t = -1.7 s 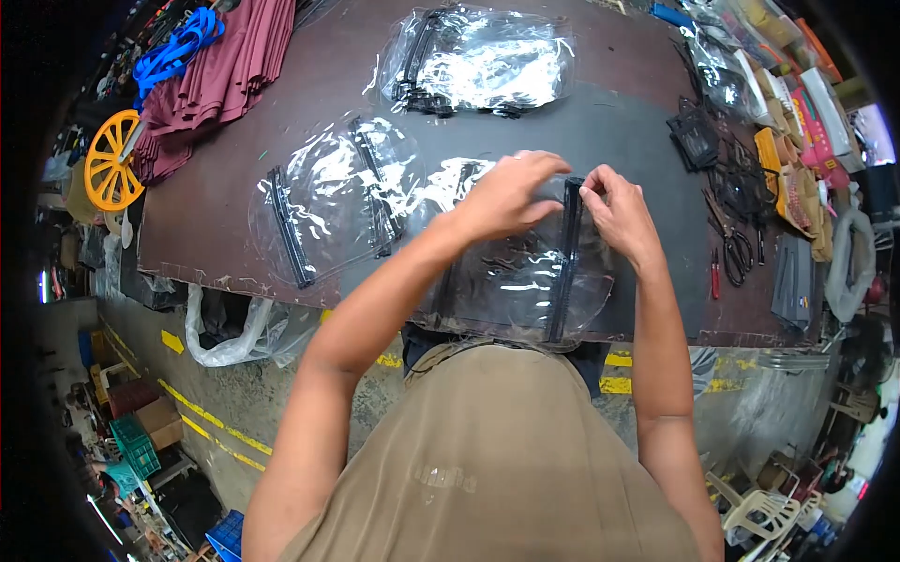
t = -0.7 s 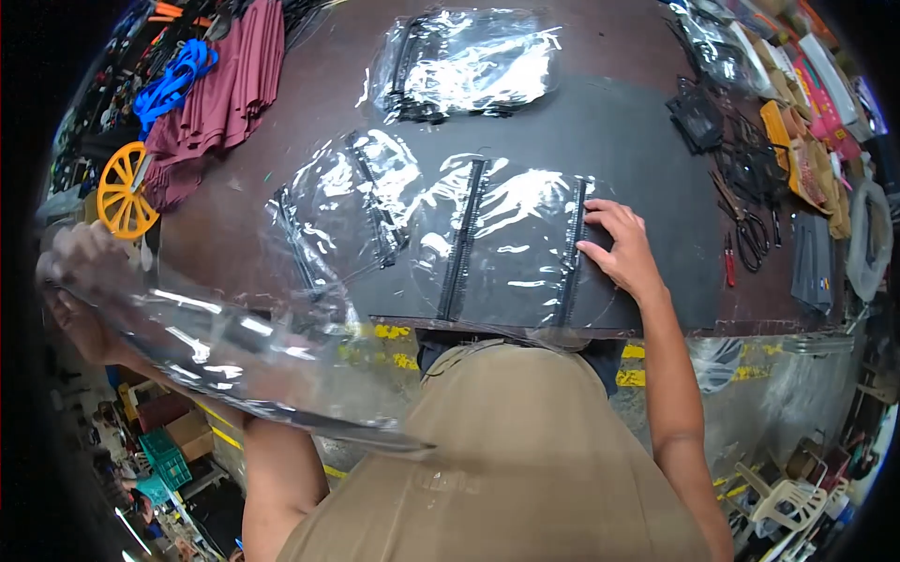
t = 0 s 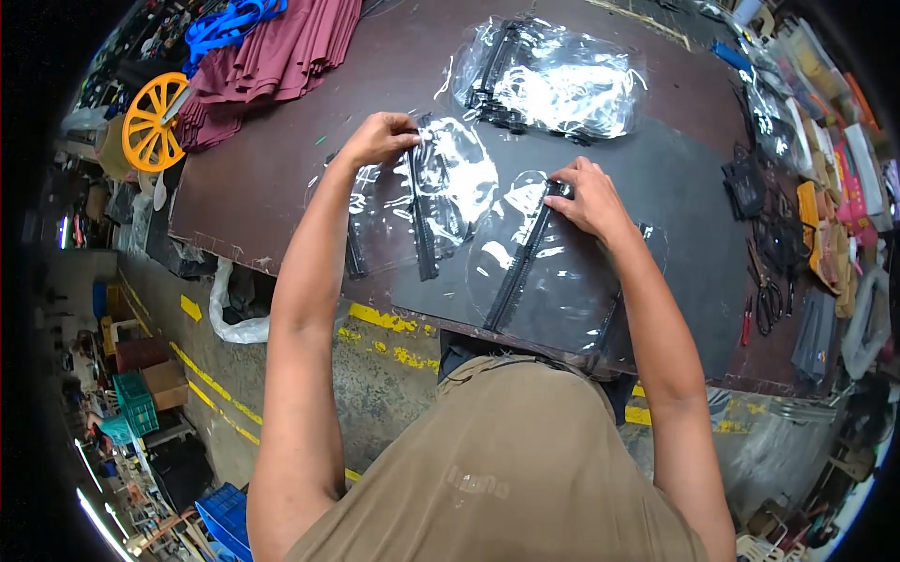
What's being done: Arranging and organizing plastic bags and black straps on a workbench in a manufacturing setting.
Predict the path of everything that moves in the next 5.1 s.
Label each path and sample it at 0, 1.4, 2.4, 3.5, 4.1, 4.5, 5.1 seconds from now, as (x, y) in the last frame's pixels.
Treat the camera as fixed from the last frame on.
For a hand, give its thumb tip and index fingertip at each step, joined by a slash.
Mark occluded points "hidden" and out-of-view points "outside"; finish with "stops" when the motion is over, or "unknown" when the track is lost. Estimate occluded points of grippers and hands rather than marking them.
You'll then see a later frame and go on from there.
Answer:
clear plastic panel with black zipper: (419, 197) (443, 204) hidden hidden hidden hidden hidden
clear plastic panel with black zipper: (532, 256) (593, 297) (309, 209) (433, 195) hidden hidden hidden
clear plastic panel with black zipper: (607, 292) (607, 292) (618, 295) (616, 304) (622, 283) (275, 279) (433, 187)
left hand: (419, 139)/(414, 138) (561, 322)/(559, 309) (207, 153)/(211, 131) (586, 241)/(609, 200) (554, 235)/(566, 226) (117, 185)/(115, 143) (407, 136)/(403, 107)
right hand: (550, 199)/(554, 177) (602, 194)/(610, 230) (660, 264)/(669, 241) (654, 265)/(664, 261) (644, 287)/(646, 272) (630, 304)/(644, 273) (654, 314)/(661, 280)

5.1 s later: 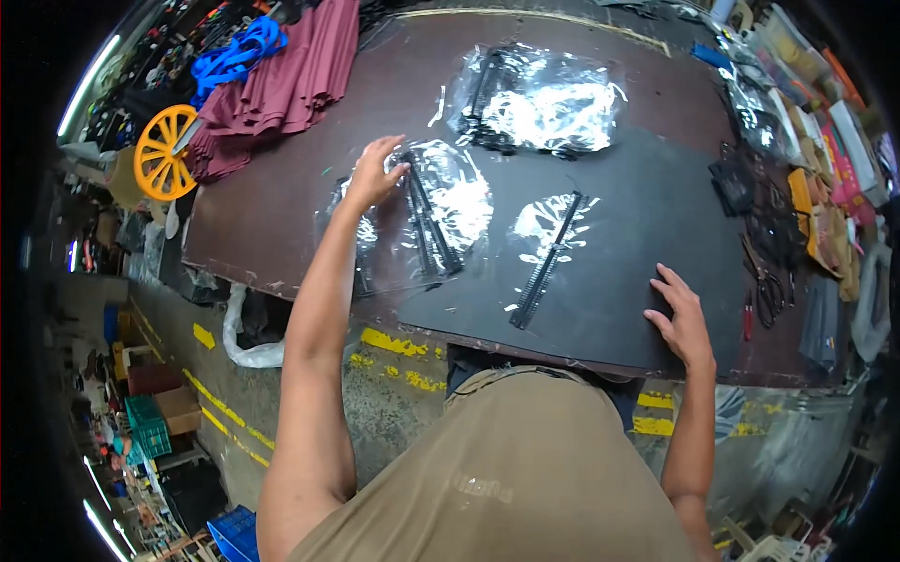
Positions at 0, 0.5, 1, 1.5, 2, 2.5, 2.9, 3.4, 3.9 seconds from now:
clear plastic panel with black zipper: (560, 261) (566, 271) (453, 235) (379, 220) (379, 220) (379, 220) (379, 220) (379, 220) hidden
thick stack of clear zippered panels: (534, 100) (534, 100) (534, 100) (534, 101) (566, 140) (622, 259) (609, 260) stops
clear plastic panel with black zipper: hidden hidden hidden hidden hidden hidden (631, 255) (625, 253) (401, 201)
left hand: (406, 164)/(401, 137) (573, 233)/(559, 202) (436, 190)/(422, 143) (431, 232)/(391, 194) (476, 258)/(476, 228) (578, 180)/(565, 161) (588, 169)/(582, 156) (636, 203)/(643, 188) (310, 122)/(321, 107)
right hand: (652, 316)/(657, 283) (651, 321)/(655, 294) (640, 210)/(650, 195) (587, 108)/(602, 124) (624, 168)/(631, 161) (671, 313)/(693, 294) (674, 272)/(710, 244) (647, 236)/(672, 182) (683, 242)/(683, 219)

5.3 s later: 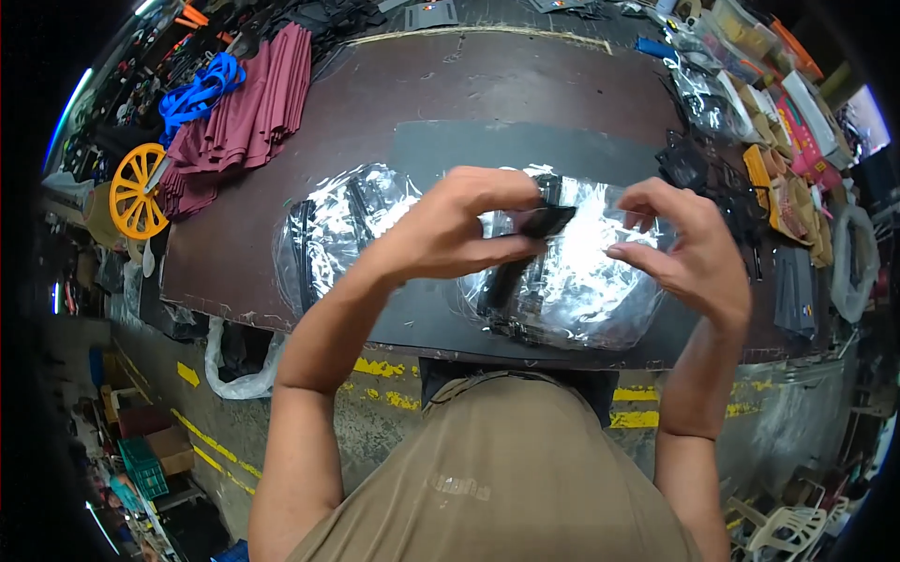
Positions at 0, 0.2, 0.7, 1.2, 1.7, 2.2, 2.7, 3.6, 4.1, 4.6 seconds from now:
clear plastic panel with black zipper: (560, 264) (390, 239) (349, 254) (343, 247) hidden hidden hidden hidden hidden hidden
clear plastic panel with black zipper: hidden hidden (553, 256) (550, 244) (483, 255) (349, 253) (346, 249) hidden hidden hidden
clear plastic panel with black zipper: hidden hidden hidden hidden hidden (567, 261) (567, 257) (568, 286) (344, 241) (349, 245)
left hand: (538, 250)/(531, 221) (345, 224)/(342, 167) (314, 223)/(303, 221) (445, 172)/(438, 141) (433, 224)/(433, 197) (307, 221)/(300, 217) (390, 180)/(384, 156) (509, 296)/(518, 271) (291, 200)/(284, 201) (378, 175)/(369, 151)
right hand: (615, 238)/(630, 215) (633, 253)/(643, 229) (546, 175)/(557, 176) (555, 172)/(564, 164) (663, 203)/(653, 184) (551, 184)/(553, 178) (547, 187)/(551, 181) (664, 206)/(649, 178) (557, 192)/(563, 173) (571, 178)/(578, 173)

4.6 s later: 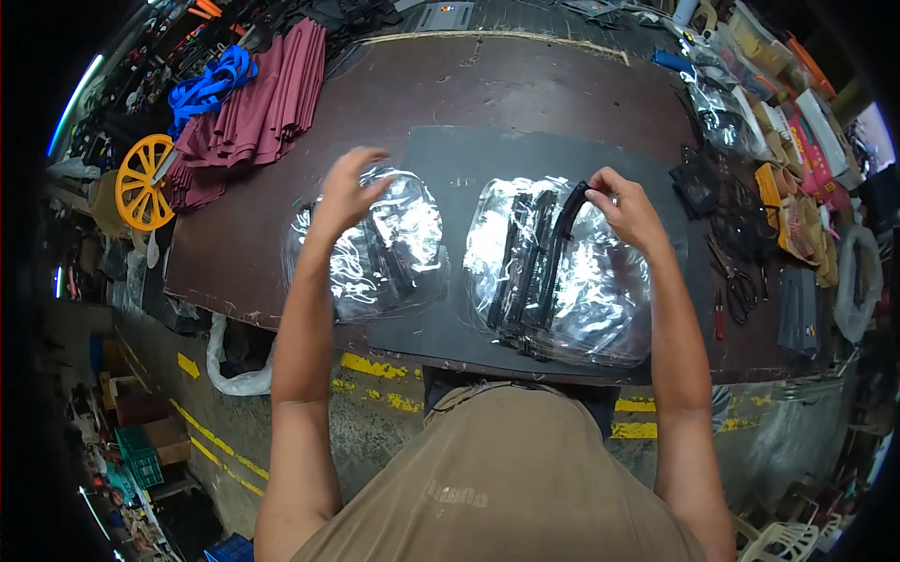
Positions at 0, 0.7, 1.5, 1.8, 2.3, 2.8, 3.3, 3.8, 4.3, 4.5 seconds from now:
clear plastic panel with black zipper: (584, 270) (406, 250) (358, 252) (358, 252) hidden hidden hidden hidden hidden hidden
clear plastic panel with black zipper: hidden hidden (573, 263) (591, 280) (361, 247) (360, 252) (360, 252) hidden hidden hidden
clear plastic panel with black zipper: hidden hidden hidden hidden hidden (563, 267) (562, 263) (367, 224) (363, 250) (359, 245)
left hand: (391, 180)/(384, 155) (352, 204)/(359, 166) (458, 186)/(448, 152) (585, 254)/(571, 225) (314, 204)/(306, 194) (356, 177)/(345, 160) (550, 207)/(545, 180) (325, 136)/(326, 133) (320, 199)/(317, 204) (319, 182)/(317, 185)
right hand: (587, 193)/(594, 188) (660, 172)/(651, 169) (557, 179)/(566, 173) (625, 222)/(639, 197) (550, 195)/(553, 193) (546, 195)/(549, 187) (566, 189)/(570, 186) (610, 149)/(601, 161) (547, 194)/(555, 191) (552, 193)/(555, 185)

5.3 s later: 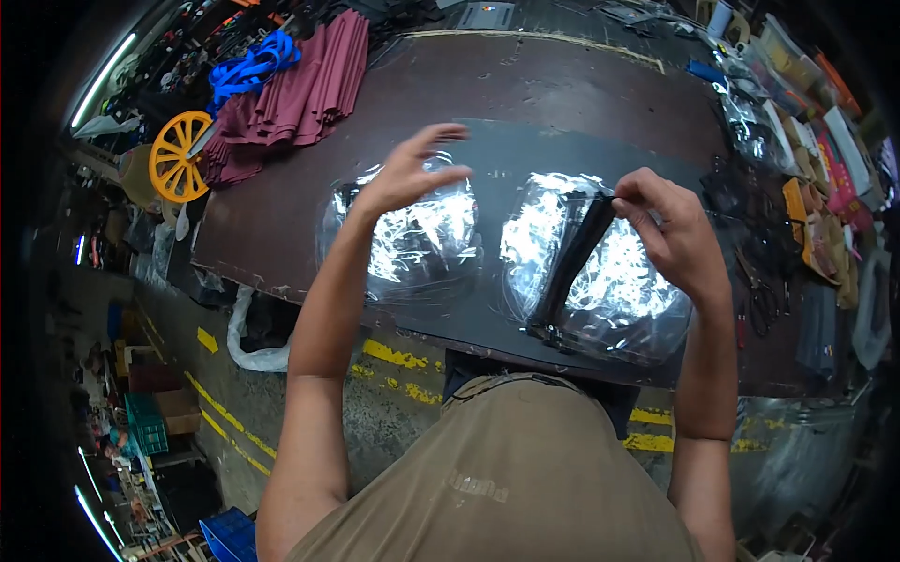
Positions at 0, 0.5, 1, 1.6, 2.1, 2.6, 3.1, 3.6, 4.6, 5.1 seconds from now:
clear plastic panel with black zipper: (607, 274) (436, 223) (401, 240) (393, 233) (393, 233) hidden hidden hidden hidden hidden
clear plastic panel with black zipper: hidden hidden (599, 270) (597, 267) (609, 271) (387, 231) (399, 233) hidden hidden hidden
clear plastic panel with black zipper: hidden hidden hidden hidden hidden hidden (596, 266) (601, 269) (396, 243) (393, 239)
left hand: (468, 178)/(461, 129) (399, 163)/(399, 149) (361, 180)/(351, 168) (582, 208)/(570, 183) (601, 224)/(596, 208) (339, 179)/(328, 184) (407, 169)/(398, 146) (559, 233)/(554, 220) (354, 204)/(346, 209) (468, 201)/(467, 170)
right hand: (620, 203)/(626, 198) (642, 129)/(640, 148) (580, 190)/(586, 192) (594, 189)/(598, 181) (641, 195)/(639, 182) (586, 188)/(589, 184) (582, 194)/(590, 190) (646, 183)/(644, 173) (577, 210)/(582, 202) (582, 202)/(591, 198)

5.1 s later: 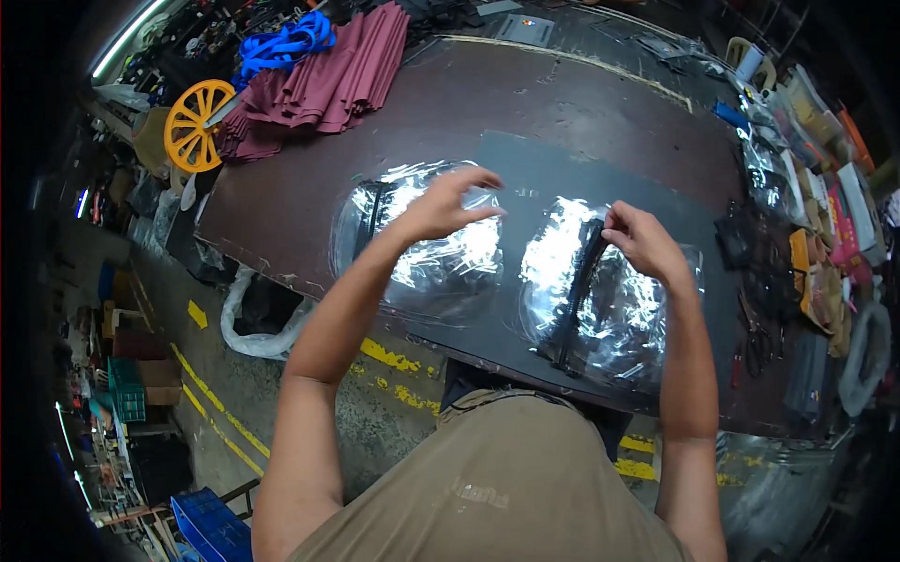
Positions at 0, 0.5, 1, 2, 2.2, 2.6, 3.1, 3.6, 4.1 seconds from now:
loose pile of clear zippered panels: (418, 242) (418, 242) (418, 242) (418, 242) (418, 242) (418, 242) (414, 220) (393, 213) (395, 238)
clear plastic panel with black zipper: (613, 298) (582, 240) (413, 244) hidden hidden hidden hidden hidden hidden
clear plastic panel with black zipper: hidden hidden (612, 298) (509, 233) (410, 237) (413, 244) hidden hidden hidden
left hand: (497, 216)/(499, 185) (514, 187)/(525, 171) (372, 210)/(372, 201) (471, 143)/(464, 144) (375, 173)/(367, 178) (367, 194)/(364, 180) (443, 229)/(447, 187) (382, 217)/(377, 199) (428, 268)/(391, 242)
right hand: (606, 233)/(614, 230) (710, 180)/(706, 165) (595, 232)/(605, 224) (748, 201)/(757, 191) (685, 246)/(697, 234) (665, 318)/(675, 306) (659, 350)/(668, 338) (660, 331)/(668, 318) (594, 228)/(602, 222)

